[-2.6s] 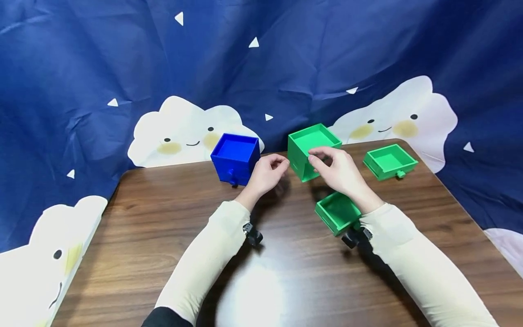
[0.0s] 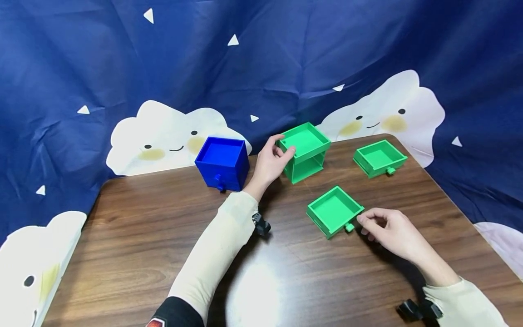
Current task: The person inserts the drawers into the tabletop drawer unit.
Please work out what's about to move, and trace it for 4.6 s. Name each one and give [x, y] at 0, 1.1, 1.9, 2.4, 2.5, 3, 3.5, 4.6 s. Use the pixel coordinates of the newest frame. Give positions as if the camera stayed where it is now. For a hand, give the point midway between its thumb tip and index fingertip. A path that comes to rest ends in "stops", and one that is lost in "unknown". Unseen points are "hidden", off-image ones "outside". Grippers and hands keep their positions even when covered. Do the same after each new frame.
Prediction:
green plastic drawer: [335, 212] [334, 210] [332, 207] [328, 201] [327, 200] [322, 193] [321, 186] [319, 181]
right hand: [363, 221] [348, 228] [347, 224] [345, 217] [343, 214] [339, 208] [338, 201] [335, 195]

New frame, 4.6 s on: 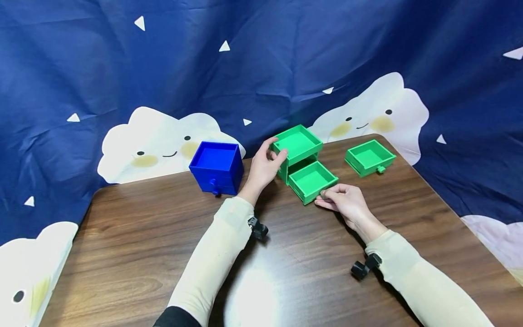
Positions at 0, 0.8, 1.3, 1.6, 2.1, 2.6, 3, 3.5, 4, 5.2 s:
green plastic drawer: [313, 182] [309, 177] [305, 173] [303, 171] [301, 169] stops
right hand: [328, 194] [323, 189] [318, 182] [316, 180] [313, 177] [311, 174] [311, 173] [316, 176] [327, 179] [352, 177]

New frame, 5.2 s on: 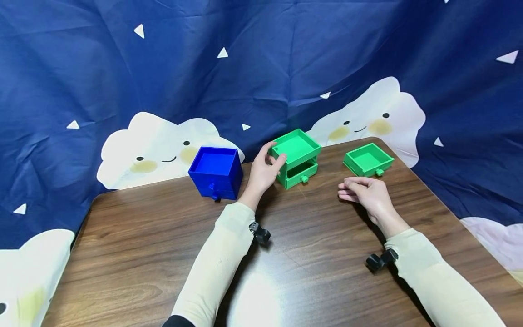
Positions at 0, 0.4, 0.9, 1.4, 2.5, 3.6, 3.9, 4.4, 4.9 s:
right hand: [351, 180] [356, 179] [364, 178] [374, 177] [389, 172] [381, 171] [380, 174] stops

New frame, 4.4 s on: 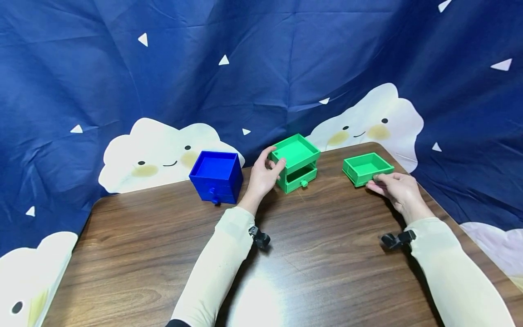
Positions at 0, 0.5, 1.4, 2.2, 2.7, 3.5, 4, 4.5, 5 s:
green plastic drawer: [368, 169] [367, 169] [360, 171] [343, 177] [331, 180] [318, 181] [315, 180] [313, 179] [310, 177]
right hand: [379, 178] [379, 180] [374, 183] [361, 191] [349, 193] [336, 194] [332, 194] [329, 193] [326, 190]

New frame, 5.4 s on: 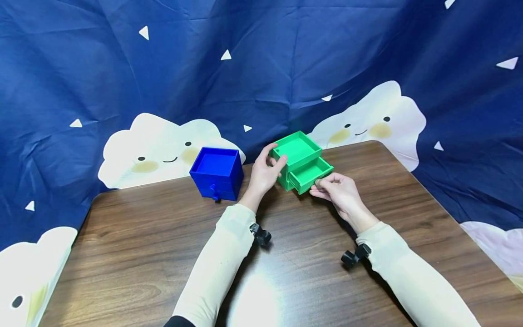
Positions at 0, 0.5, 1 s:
right hand: [324, 184] [319, 178] [314, 173]

